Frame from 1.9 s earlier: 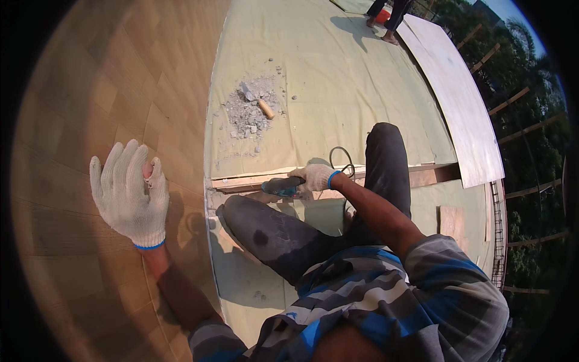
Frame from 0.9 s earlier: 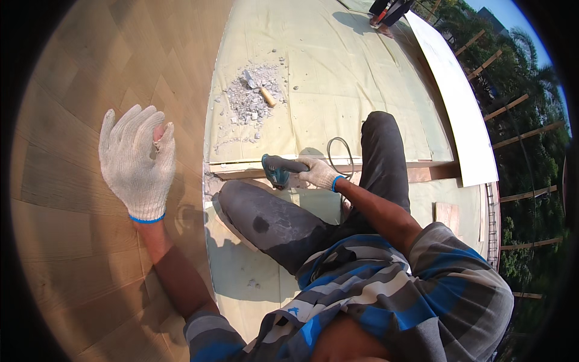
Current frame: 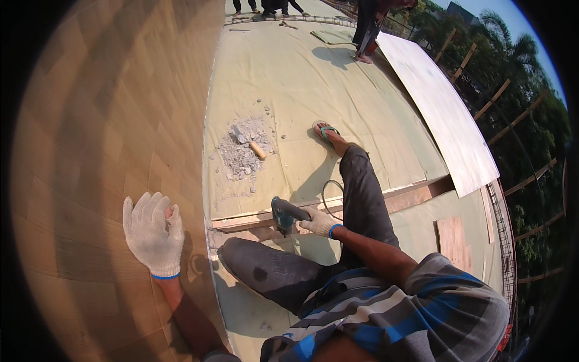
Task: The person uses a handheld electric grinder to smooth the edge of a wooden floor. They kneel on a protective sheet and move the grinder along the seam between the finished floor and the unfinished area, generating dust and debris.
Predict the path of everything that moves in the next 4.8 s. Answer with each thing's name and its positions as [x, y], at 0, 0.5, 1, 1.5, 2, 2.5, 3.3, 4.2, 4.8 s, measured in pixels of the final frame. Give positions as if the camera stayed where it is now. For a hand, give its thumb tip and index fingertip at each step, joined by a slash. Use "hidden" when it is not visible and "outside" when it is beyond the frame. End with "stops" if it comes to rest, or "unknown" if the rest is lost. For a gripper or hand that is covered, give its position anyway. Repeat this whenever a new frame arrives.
teal and grey corded power tool: [287, 214] [287, 216] [279, 210] [292, 221] [297, 221] [299, 221] [296, 217] [291, 220] [284, 228]
left hand: [168, 209]/[163, 201] [172, 207]/[167, 198] [307, 214]/[296, 206] [305, 217]/[295, 210] [306, 214]/[296, 206] [304, 216]/[294, 207] [257, 229]/[247, 217] [146, 334]/[127, 324] [84, 303]/[70, 301]
right hand: [300, 224]/[301, 211] [300, 230]/[304, 221] [300, 232]/[302, 225] [321, 189]/[325, 183] [335, 178]/[345, 182] [319, 208]/[325, 205] [301, 221]/[307, 208] [296, 230]/[298, 213] [288, 240]/[289, 221]

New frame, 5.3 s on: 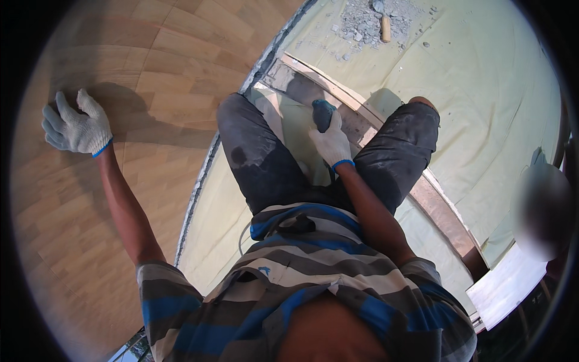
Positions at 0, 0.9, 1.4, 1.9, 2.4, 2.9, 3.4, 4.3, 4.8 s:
teal and grey corded power tool: [323, 116] [323, 119] [318, 113] [318, 101] [333, 98] [315, 95] [294, 76] stops
left hand: [81, 89]/[64, 92] [75, 98]/[57, 105] unknown
right hand: [312, 130]/[339, 112] [307, 136]/[338, 120] [304, 131]/[333, 114] [311, 118]/[327, 115] [325, 108]/[329, 117] [315, 115]/[321, 116] [308, 104]/[306, 95] [302, 104]/[305, 98] [301, 100]/[304, 97]

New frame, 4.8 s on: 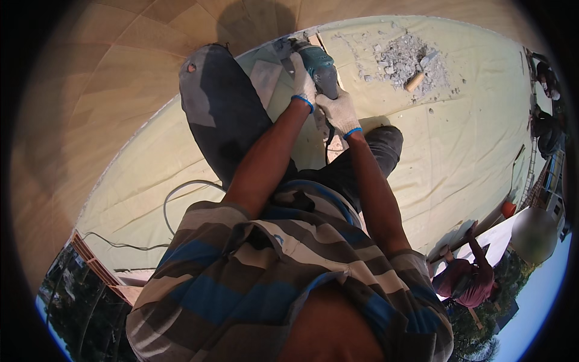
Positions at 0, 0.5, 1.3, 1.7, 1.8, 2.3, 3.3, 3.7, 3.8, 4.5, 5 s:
teal and grey corded power tool: [319, 67] [315, 67] [303, 67] [297, 68] [297, 67] [293, 67] [320, 76] [316, 80] [329, 87] [325, 86] [312, 80]
left hand: [288, 53]/[320, 57] [283, 55]/[317, 53] [284, 56]/[306, 56] [272, 61]/[301, 59] [273, 61]/[300, 60] [280, 62]/[299, 61] [297, 64]/[321, 65] [291, 69]/[306, 74] [302, 72]/[321, 83] [296, 73]/[322, 70] [297, 74]/[312, 71]
right hand: [318, 97]/[319, 92] [315, 98]/[318, 93] [307, 97]/[315, 85] [300, 97]/[309, 91] [300, 97]/[308, 91] [294, 95]/[301, 89] [327, 108]/[326, 97] [320, 121]/[322, 110] [332, 123]/[334, 113] [323, 119]/[325, 110] [319, 118]/[322, 105]

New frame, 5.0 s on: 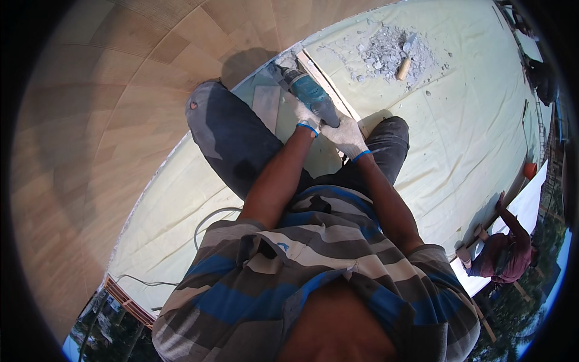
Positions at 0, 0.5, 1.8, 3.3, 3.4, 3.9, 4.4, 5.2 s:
teal and grey corded power tool: [309, 93] [299, 90] [304, 78] [321, 94] [321, 91] [331, 76] [323, 77] [277, 88]
left hand: [295, 91]/[308, 86] [298, 90]/[310, 85] [277, 82]/[298, 69] [289, 89]/[317, 80] [289, 86]/[317, 77] [290, 76]/[327, 75] [284, 77]/[319, 74] [272, 83]/[291, 75]
right hand: [323, 126]/[324, 114] [313, 121]/[316, 109] [312, 101]/[318, 96] [333, 128]/[331, 122] [336, 124]/[333, 119] [346, 101]/[346, 108] [334, 101]/[334, 108] [292, 116]/[297, 103]

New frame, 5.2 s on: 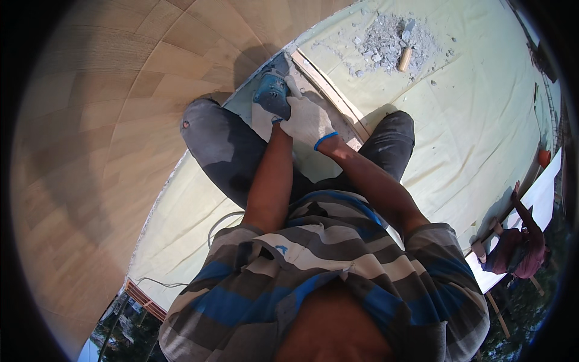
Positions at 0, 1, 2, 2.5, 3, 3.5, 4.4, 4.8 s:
teal and grey corded power tool: [272, 93] [297, 79] [301, 90] [290, 91] [270, 91] [291, 88] [271, 84] [274, 81]
left hand: [269, 87]/[287, 77] [280, 82]/[305, 71] [278, 86]/[297, 71] [276, 89]/[289, 75] [270, 95]/[281, 85] [307, 81]/[303, 75] [274, 89]/[284, 80] [271, 86]/[283, 75]
right hand: [287, 122]/[292, 108] [297, 109]/[309, 98] [311, 125]/[315, 110] [296, 121]/[300, 102] [281, 110]/[285, 102] [297, 120]/[302, 101] [279, 110]/[286, 96] [280, 107]/[288, 94]

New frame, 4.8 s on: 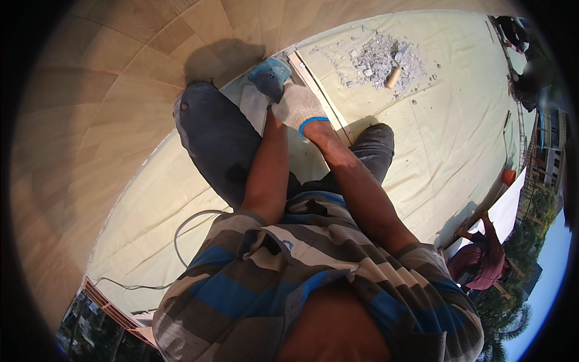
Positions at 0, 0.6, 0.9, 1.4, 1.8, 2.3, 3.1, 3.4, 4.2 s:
teal and grey corded power tool: [270, 78] [307, 95] [307, 91] [287, 84] [287, 81] [324, 91] [330, 72] [326, 74] [301, 85]
left hand: [261, 83]/[276, 74] [275, 85]/[298, 79] [275, 79]/[304, 74] [265, 77]/[288, 70] [265, 75]/[285, 67] [299, 74]/[318, 78] [314, 71]/[328, 87] [311, 70]/[325, 85] [274, 80]/[301, 76]
right hand: [277, 103]/[286, 92] [310, 125]/[312, 122] [315, 124]/[316, 114] [292, 113]/[302, 100] [290, 109]/[301, 100] [318, 123]/[319, 122] [330, 96]/[328, 103] [325, 100]/[323, 105] [310, 116]/[314, 105]

